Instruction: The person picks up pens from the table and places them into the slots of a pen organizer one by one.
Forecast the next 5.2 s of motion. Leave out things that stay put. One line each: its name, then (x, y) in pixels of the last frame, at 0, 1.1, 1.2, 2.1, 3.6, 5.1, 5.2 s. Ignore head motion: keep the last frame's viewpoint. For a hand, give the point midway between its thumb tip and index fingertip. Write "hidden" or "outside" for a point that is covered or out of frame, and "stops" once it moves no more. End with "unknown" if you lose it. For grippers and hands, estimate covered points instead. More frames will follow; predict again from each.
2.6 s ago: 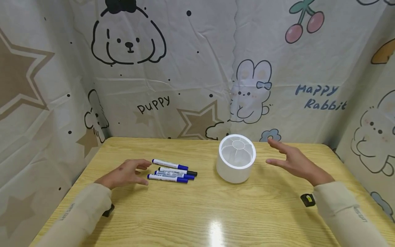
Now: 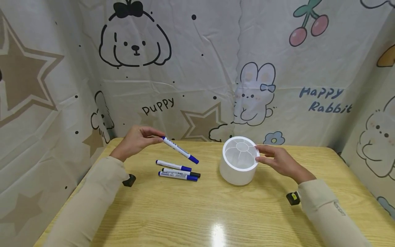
white marker with blue cap: (180, 150) (203, 139) (205, 139) (213, 129) (230, 139) stops
left hand: (165, 139) (187, 129) (189, 129) (197, 119) (188, 138) (164, 169) (164, 169)

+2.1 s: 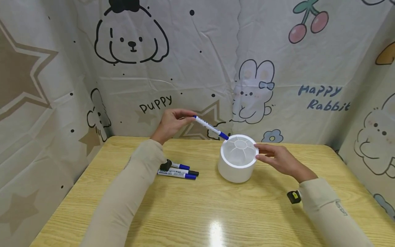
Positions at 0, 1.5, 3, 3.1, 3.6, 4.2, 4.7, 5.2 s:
white marker with blue cap: (211, 128) (229, 137) stops
white marker with blue cap: (177, 175) (177, 175) (177, 175) (177, 175) (176, 175) (176, 172) (176, 168) (182, 156)
left hand: (195, 118) (186, 136) (162, 168) (162, 168) (161, 172) (160, 165) (161, 156) (165, 144)

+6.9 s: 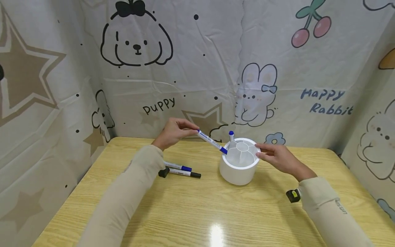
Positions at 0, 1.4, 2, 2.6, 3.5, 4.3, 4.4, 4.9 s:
white marker with blue cap: (212, 142) (230, 139) stops
white marker with black cap: (183, 173) (183, 173) (183, 173) (183, 173) (182, 172) (183, 171) (183, 171) (185, 165)
left hand: (198, 131) (200, 139) (181, 150) (173, 160) (169, 169) (169, 166) (170, 165) (172, 154)

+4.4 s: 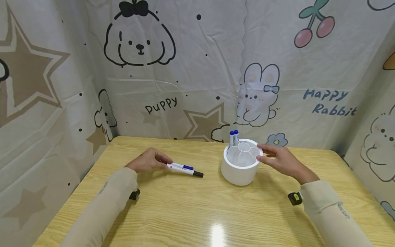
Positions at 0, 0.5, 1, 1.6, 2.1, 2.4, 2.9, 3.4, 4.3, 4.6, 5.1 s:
white marker with black cap: (185, 170) (187, 164) (194, 155) (203, 147) (212, 145) (216, 146) (220, 149) (225, 152) (228, 149) stops
left hand: (171, 164) (174, 154) (178, 145) (187, 136) (196, 135) (200, 136) (209, 137) (217, 137) (196, 145) (190, 146) (181, 151)

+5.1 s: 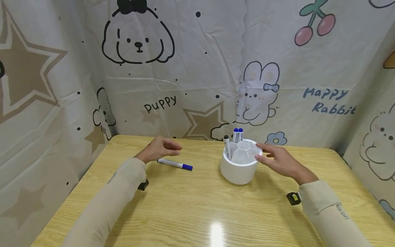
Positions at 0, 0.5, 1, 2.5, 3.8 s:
white marker with blue cap: (175, 164) (175, 164) (177, 163) (189, 153) (224, 149)
left hand: (180, 150) (174, 156) (168, 160) (180, 144) (211, 141)

